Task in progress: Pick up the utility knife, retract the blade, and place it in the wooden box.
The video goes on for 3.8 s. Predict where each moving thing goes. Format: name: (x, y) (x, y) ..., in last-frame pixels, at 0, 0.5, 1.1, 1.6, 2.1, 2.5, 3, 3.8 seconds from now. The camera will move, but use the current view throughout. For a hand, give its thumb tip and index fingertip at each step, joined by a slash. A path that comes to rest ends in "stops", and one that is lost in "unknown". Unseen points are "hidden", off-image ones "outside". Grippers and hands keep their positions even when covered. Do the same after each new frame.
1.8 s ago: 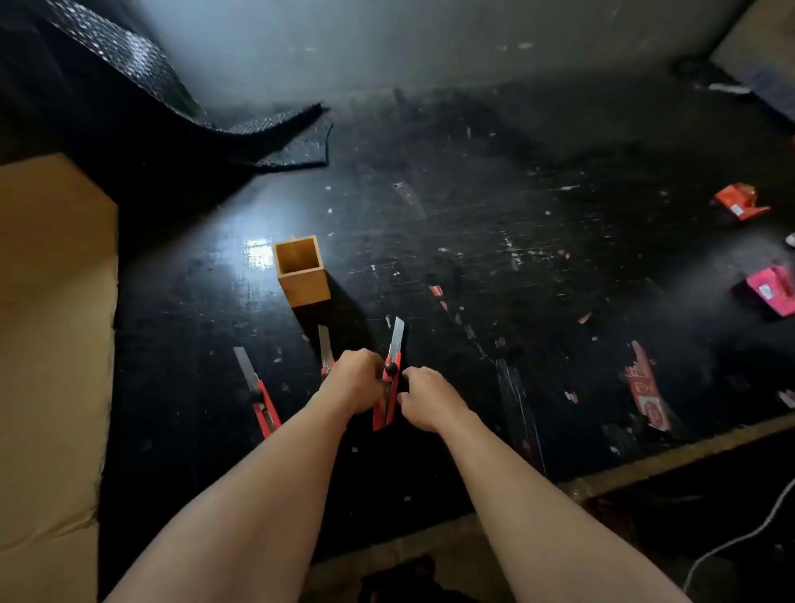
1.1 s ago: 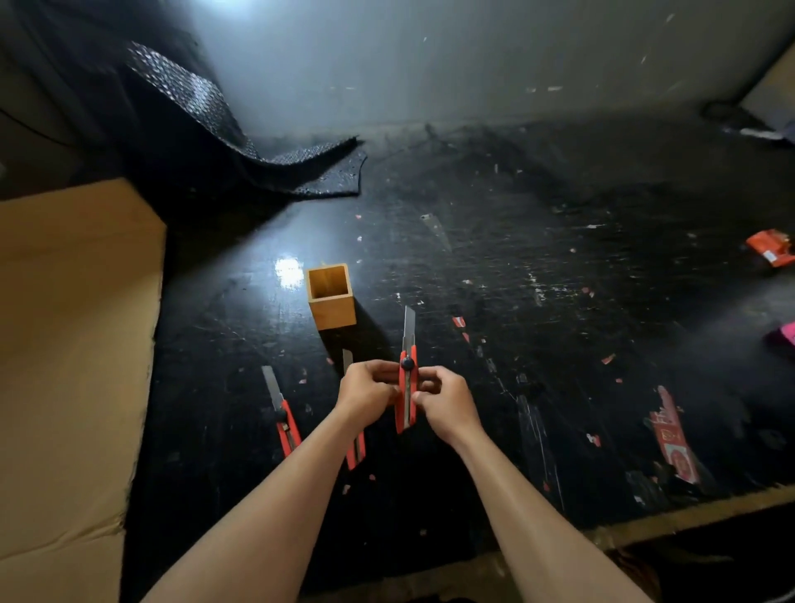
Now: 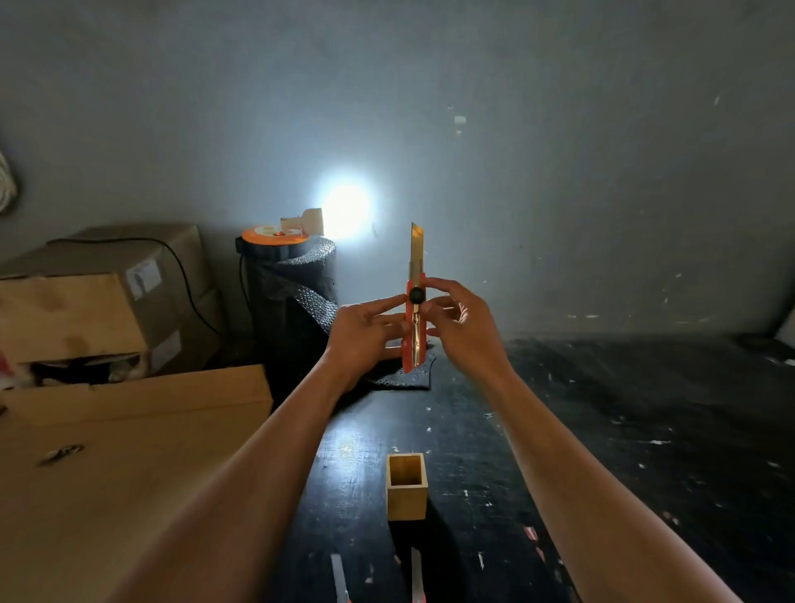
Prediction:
left hand: (410, 332)/(410, 303) (415, 335)/(418, 306) (417, 321)/(419, 291) (412, 317)/(416, 289) (414, 304)/(420, 287) (409, 302)/(415, 285) (411, 300)/(416, 279) (405, 297)/(408, 275)
right hand: (423, 299)/(421, 280) (433, 295)/(428, 286) (431, 292)/(420, 277) (430, 312)/(420, 296) (430, 319)/(420, 303) (417, 321)/(417, 306) (415, 335)/(425, 324) (415, 329)/(424, 319)

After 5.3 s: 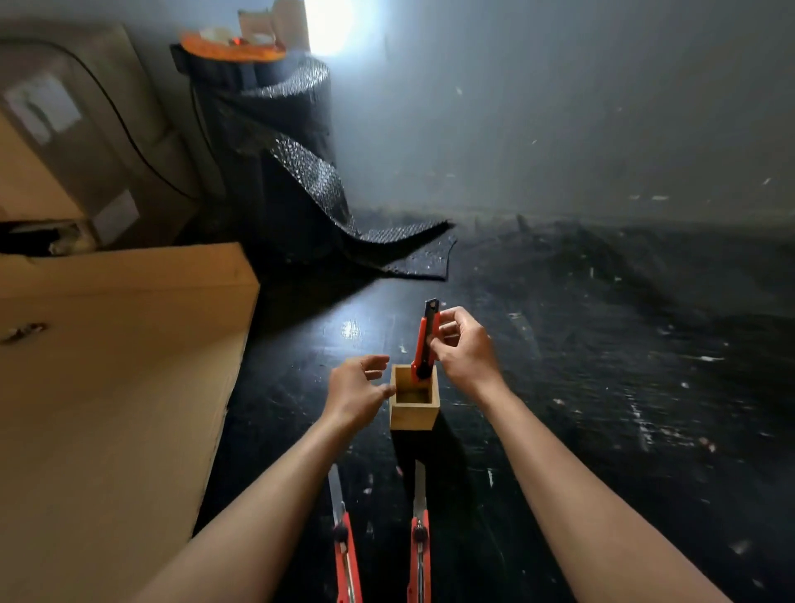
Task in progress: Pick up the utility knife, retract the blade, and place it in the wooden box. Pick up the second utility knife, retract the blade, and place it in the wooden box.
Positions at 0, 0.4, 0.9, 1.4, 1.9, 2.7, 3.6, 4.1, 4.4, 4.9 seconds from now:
red utility knife: (426, 339) (415, 372) (425, 374) (428, 384) stops
red utility knife: (420, 541) (420, 541) (420, 541) (420, 541) (426, 573) (446, 537) (556, 340) (571, 309) (553, 280) (573, 276)
left hand: (401, 387)/(387, 356) (418, 404)/(394, 365) (412, 403)/(400, 368) (405, 471)/(399, 442) (405, 565)/(408, 535) (417, 500)/(419, 458) (438, 296)/(454, 246) (455, 284)/(466, 231) (449, 262)/(458, 199) (457, 255)/(460, 190)
right hand: (429, 336)/(433, 327) (421, 368)/(420, 363) (440, 359)/(437, 352) (453, 439)/(455, 416) (434, 569)/(430, 542) (431, 506)/(435, 468) (490, 234)/(490, 213) (508, 229)/(487, 198) (493, 258)/(477, 228) (475, 294)/(467, 259)

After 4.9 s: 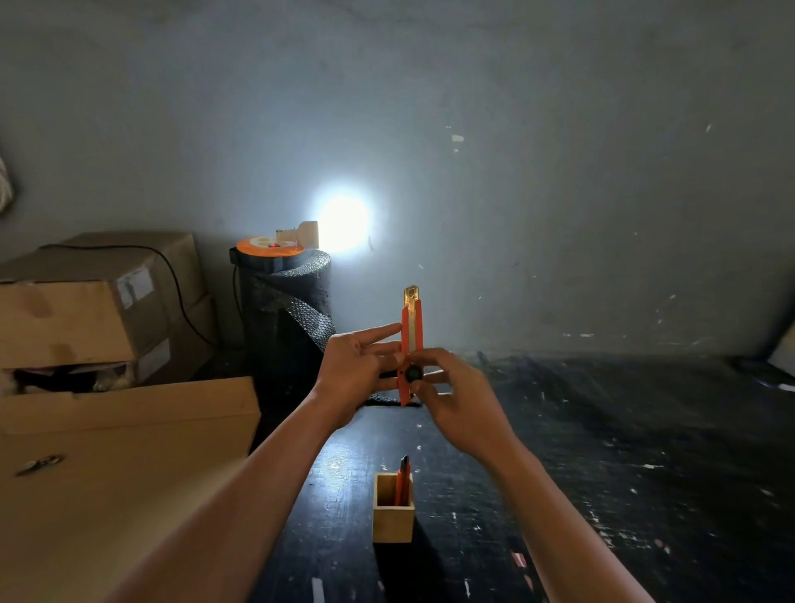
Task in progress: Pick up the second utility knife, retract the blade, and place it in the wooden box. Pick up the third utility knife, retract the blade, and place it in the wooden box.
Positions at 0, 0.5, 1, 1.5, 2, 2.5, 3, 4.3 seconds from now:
red utility knife: (411, 346) (413, 344) (409, 351) (401, 359) (396, 399) (393, 442) (387, 462) (392, 481)
left hand: (403, 361)/(403, 329) (404, 361)/(403, 328) (401, 368)/(400, 337) (391, 374)/(392, 347) (388, 416)/(392, 391) (392, 487)/(369, 455) (394, 504)/(382, 472) outside
right hand: (412, 380)/(405, 361) (407, 377)/(415, 365) (404, 385)/(409, 371) (396, 386)/(406, 364) (390, 380)/(398, 361) (393, 425)/(399, 419) (390, 446)/(392, 442) (354, 572)/(358, 567)

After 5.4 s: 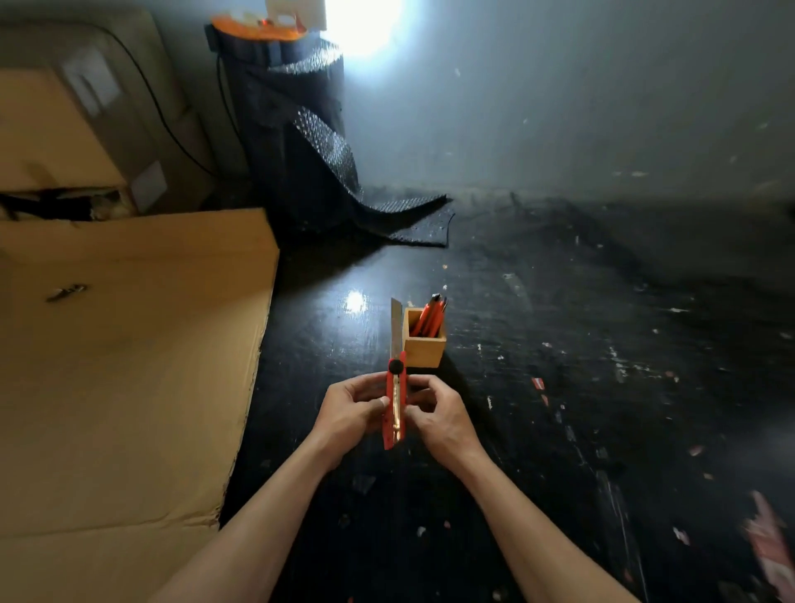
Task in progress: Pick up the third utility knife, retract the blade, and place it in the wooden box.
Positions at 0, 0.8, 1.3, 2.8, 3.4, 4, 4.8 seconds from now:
red utility knife: (395, 379) (465, 202) (465, 196) (466, 193) (463, 229) (441, 278) (426, 301)
left hand: (387, 403)/(396, 380) (445, 232)/(454, 199) (445, 217)/(451, 183) (444, 213)/(447, 170) (442, 252)/(449, 210) (419, 317)/(404, 293) (424, 338)/(418, 311)
right hand: (402, 406)/(400, 381) (458, 199)/(452, 187) (453, 242)/(455, 227) (459, 246)/(458, 227) (460, 212)/(470, 181) (441, 267)/(444, 260) (432, 294)/(431, 295)

